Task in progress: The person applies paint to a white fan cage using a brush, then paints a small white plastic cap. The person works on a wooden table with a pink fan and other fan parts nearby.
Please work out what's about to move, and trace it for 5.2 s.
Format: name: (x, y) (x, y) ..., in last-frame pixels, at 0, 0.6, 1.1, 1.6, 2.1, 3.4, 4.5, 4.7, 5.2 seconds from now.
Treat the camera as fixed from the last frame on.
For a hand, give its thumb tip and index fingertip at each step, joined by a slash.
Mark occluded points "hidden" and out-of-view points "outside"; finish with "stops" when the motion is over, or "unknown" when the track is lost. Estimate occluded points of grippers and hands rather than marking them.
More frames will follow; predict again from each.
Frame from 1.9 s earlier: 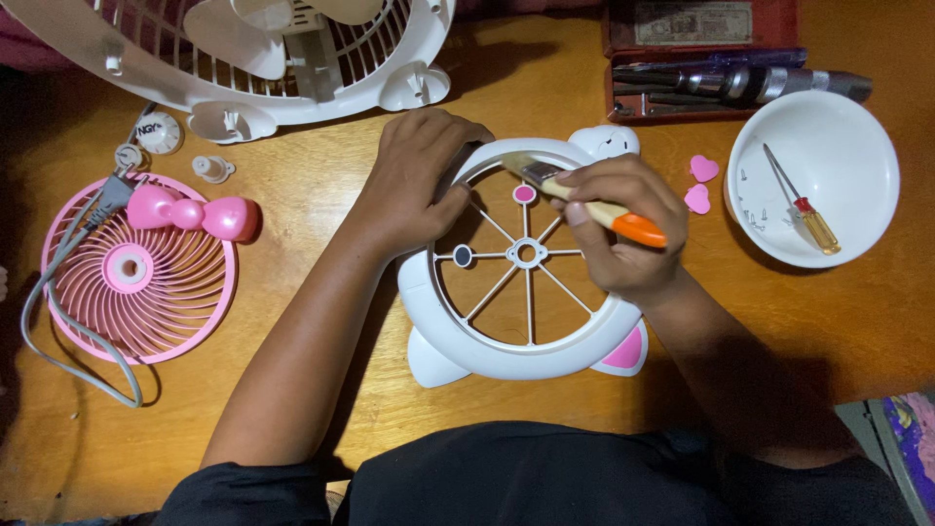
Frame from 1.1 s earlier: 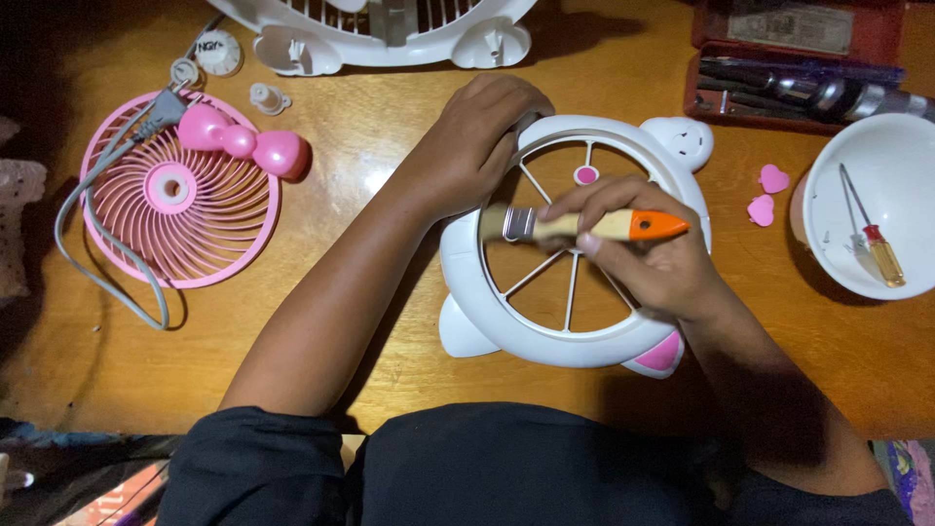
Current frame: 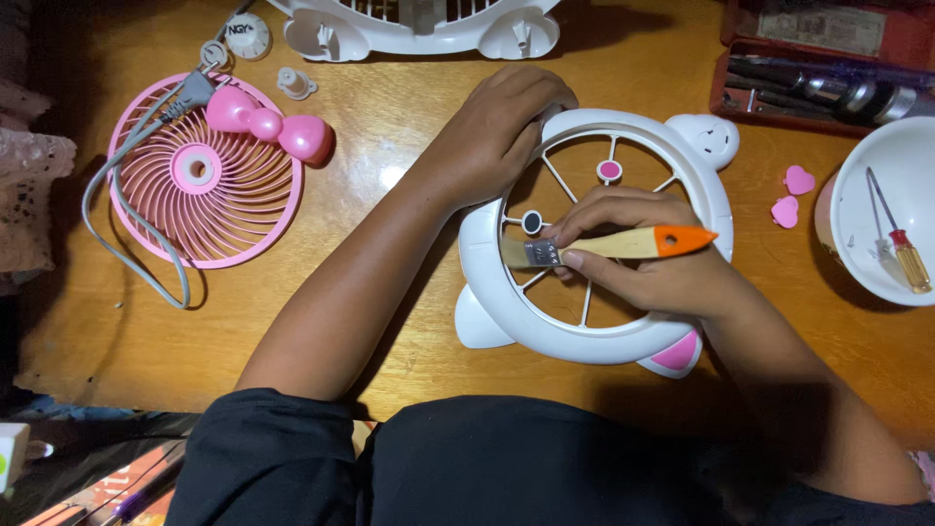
paintbrush with orange-tipped wooden handle: (611, 245) (589, 234) (582, 193) (543, 232) (554, 275) (578, 234) (605, 174) stops
left hand: (535, 123)/(564, 102) (531, 124)/(565, 105) (533, 119)/(562, 102) (528, 121)/(561, 104) (530, 117)/(560, 103) (539, 121)/(562, 106) (511, 123)/(559, 98) (518, 120)/(557, 96) (537, 119)/(559, 95)
right hand: (570, 256)/(564, 245) (550, 261)/(546, 246) (542, 211)/(547, 204) (550, 256)/(544, 246) (541, 287)/(504, 271) (543, 253)/(535, 234) (565, 186)/(558, 172) (566, 190)/(561, 196) (561, 180)/(565, 189)

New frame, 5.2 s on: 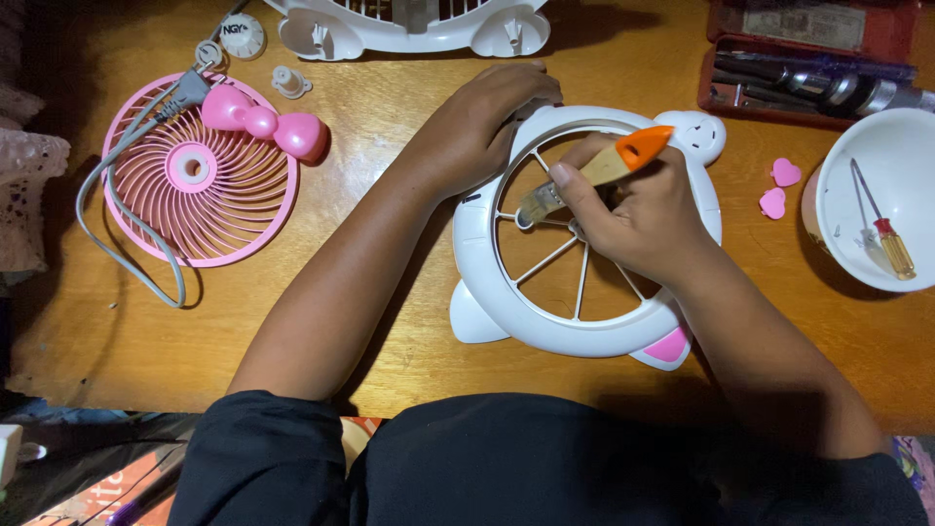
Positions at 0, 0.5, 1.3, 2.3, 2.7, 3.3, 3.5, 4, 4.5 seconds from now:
paintbrush with orange-tipped wooden handle: (599, 171) (601, 170) (623, 150) (590, 136) (606, 145) (671, 130) (708, 136) (730, 166) (681, 204)
left hand: (532, 115)/(554, 91) (523, 114)/(555, 90) (524, 114)/(553, 91) (514, 119)/(552, 91) (528, 141)/(561, 96) (530, 157)/(565, 93) (528, 156)/(562, 91) (535, 143)/(559, 90) (538, 143)/(558, 88)
right hand: (556, 174)/(560, 184) (557, 168)/(564, 174) (596, 172)/(601, 146) (549, 153)/(572, 139) (573, 149)/(590, 138) (650, 133)/(677, 127) (683, 129)/(700, 134) (698, 190)/(711, 156) (646, 235)/(666, 218)

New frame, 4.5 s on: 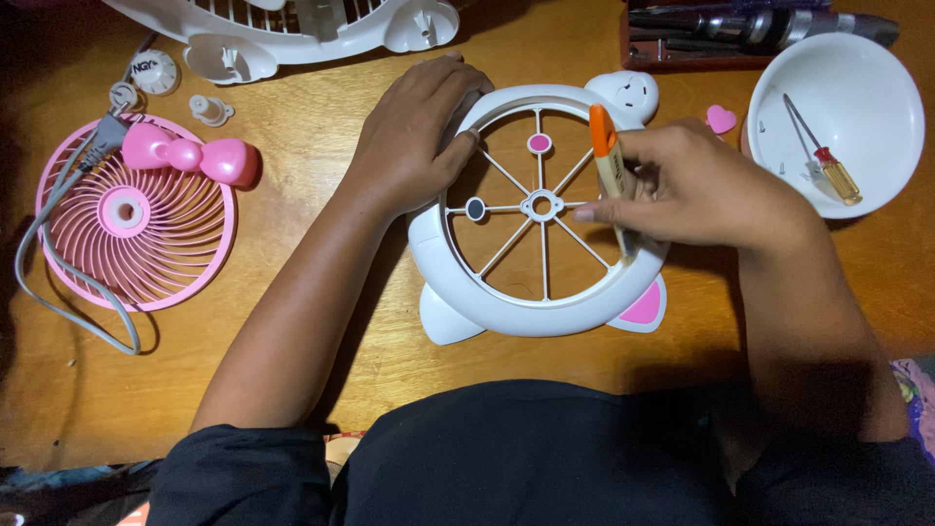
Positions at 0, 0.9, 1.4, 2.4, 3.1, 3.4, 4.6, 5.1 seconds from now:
paintbrush with orange-tipped wooden handle: (612, 181) (514, 194) (534, 158) (686, 98) (624, 124) (619, 111) (790, 62) (881, 11)
white cat-shaped fan cage: (542, 206) (539, 210) (538, 213) (536, 208) (519, 217) (515, 202) (495, 193) (495, 193)
left hand: (469, 142)/(478, 86) (456, 102)/(473, 90) (444, 89)/(474, 96) (448, 157)/(466, 87) (451, 163)/(480, 113) (519, 206)/(527, 150) (644, 126)/outside (754, 40)/outside
right hand: (584, 217)/(602, 197) (482, 191)/(488, 220) (514, 145)/(488, 161) (682, 76)/(651, 95) (628, 98)/(608, 110) (620, 87)/(613, 89) outside/(799, 41) outside

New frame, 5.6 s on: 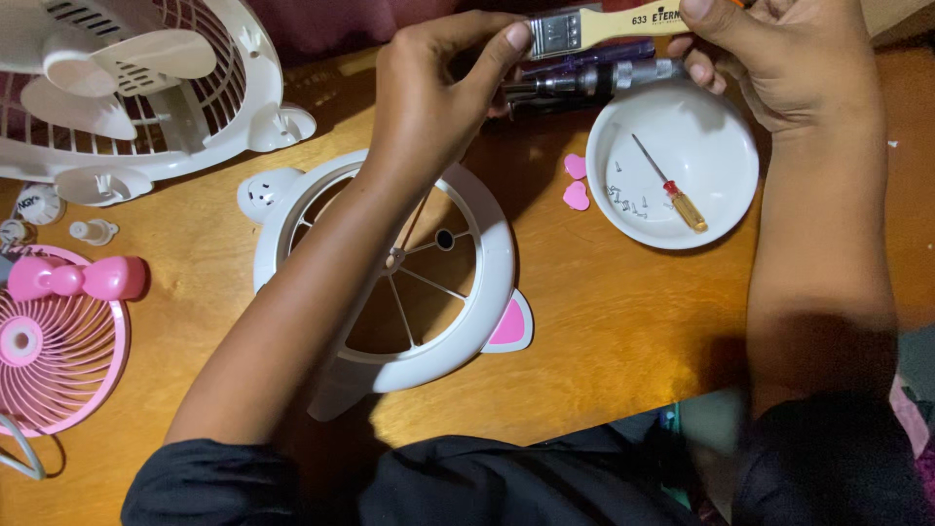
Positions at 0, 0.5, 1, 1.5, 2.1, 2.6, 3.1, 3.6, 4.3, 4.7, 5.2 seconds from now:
paintbrush with orange-tipped wooden handle: (621, 23) (620, 17) outside (610, 19) stops
white cat-shaped fan cage: (390, 260) (390, 260) (390, 260) (390, 260) (390, 260) (390, 260) (390, 260) (395, 276) (399, 248) (394, 236) (379, 243)
left hand: (516, 34)/(522, 30) (532, 31)/(528, 41) (550, 107)/(510, 29) (536, 128)/(525, 32) (541, 126)/(520, 33) (532, 148)/(518, 80) (506, 187)/(505, 147) (433, 271)/(430, 201) (375, 272)/(383, 234) (376, 271)/(375, 246) (309, 272)/(290, 250)
right hand: outside outside outside outside (636, 52)/(647, 28) (618, 80)/(631, 35) (570, 170)/(566, 129) (513, 264)/(509, 224) (435, 259)/(427, 244) (427, 236)/(427, 231) (370, 245)/(375, 233)

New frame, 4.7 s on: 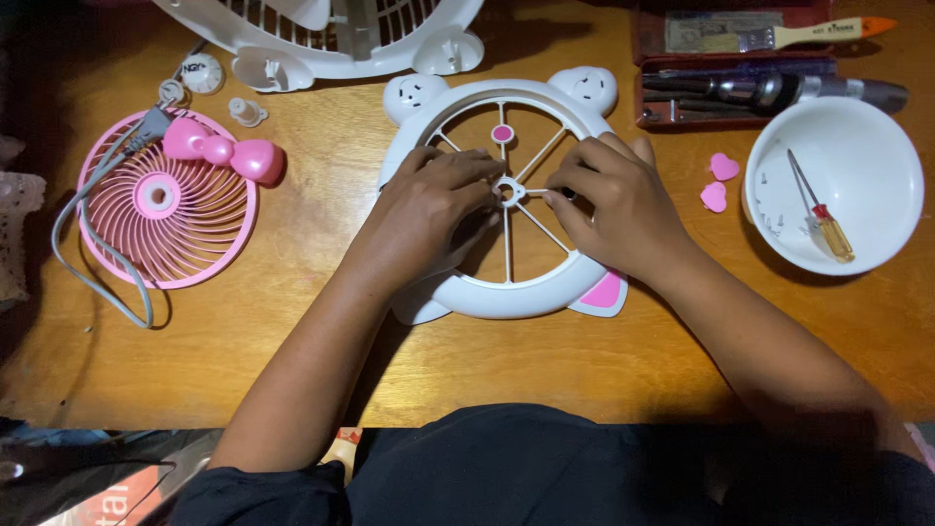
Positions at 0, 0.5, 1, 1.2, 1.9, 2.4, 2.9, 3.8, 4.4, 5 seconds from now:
paintbrush with orange-tipped wooden handle: (798, 34) (798, 34) (798, 34) (798, 34) (798, 34) (798, 34) (805, 15) outside (842, 15) (863, 37)
white cat-shaped fan cage: (505, 191) (497, 194) (488, 173) stops
small white plastic cap: (247, 113) (247, 113) (245, 108) (244, 106) (242, 99) (470, 84) (694, 58) (698, 58) (649, 39) (654, 36)
left hand: (491, 220)/(498, 195) (435, 202)/(424, 174) (277, 107)/(243, 83) (240, 94)/(241, 82) (232, 110)/(218, 97) (472, 87)/(441, 63) (688, 85)/(667, 33) (693, 71)/(692, 31) (644, 52)/(654, 14) (649, 40)/(660, 13)
right hand: (551, 199)/(554, 194) (502, 191)/(511, 180) (444, 153)/(448, 136) (433, 149)/(438, 138) (469, 148)/(471, 126) (608, 106)/(612, 92) (845, 29)/outside outside outside outside

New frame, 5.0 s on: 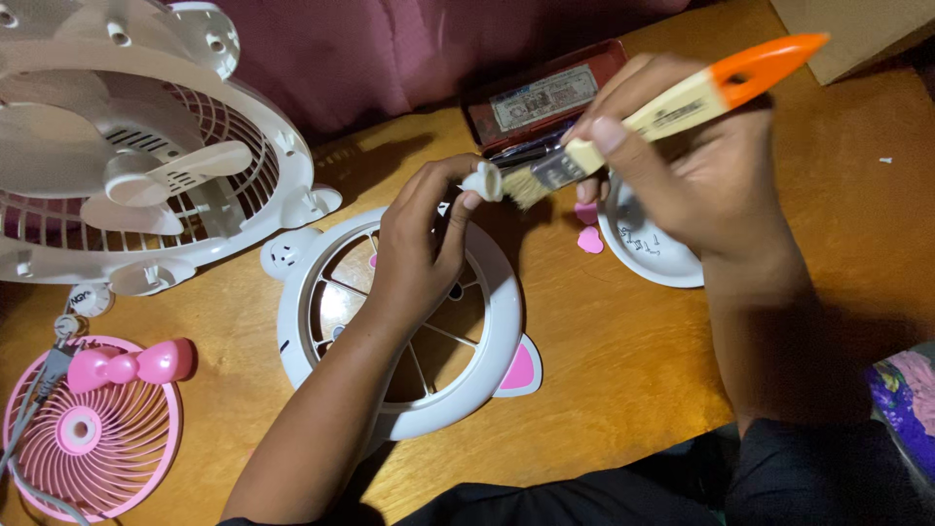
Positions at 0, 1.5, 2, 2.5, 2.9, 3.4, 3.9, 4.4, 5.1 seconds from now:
paintbrush with orange-tipped wooden handle: (650, 123) (611, 140) (606, 124) (625, 146) (638, 136) (643, 138) (612, 153) (618, 145) (606, 173)
small white plastic cap: (484, 183) (466, 179) (466, 177) (468, 177) (460, 180) (464, 184) (456, 184) (461, 176) (471, 179)
left hand: (479, 192)/(478, 168) (467, 190)/(461, 171) (460, 187)/(452, 164) (460, 190)/(456, 168) (460, 191)/(458, 167) (466, 198)/(456, 171) (460, 192)/(448, 171) (470, 196)/(460, 154) (477, 204)/(467, 156)
right hand: (595, 125)/(595, 135) (526, 175)/(541, 142) (505, 149)/(500, 127) (534, 165)/(525, 168) (545, 146)/(538, 150) (547, 139)/(540, 136) (525, 149)/(519, 145) (527, 137)/(522, 135) (520, 163)/(517, 156)

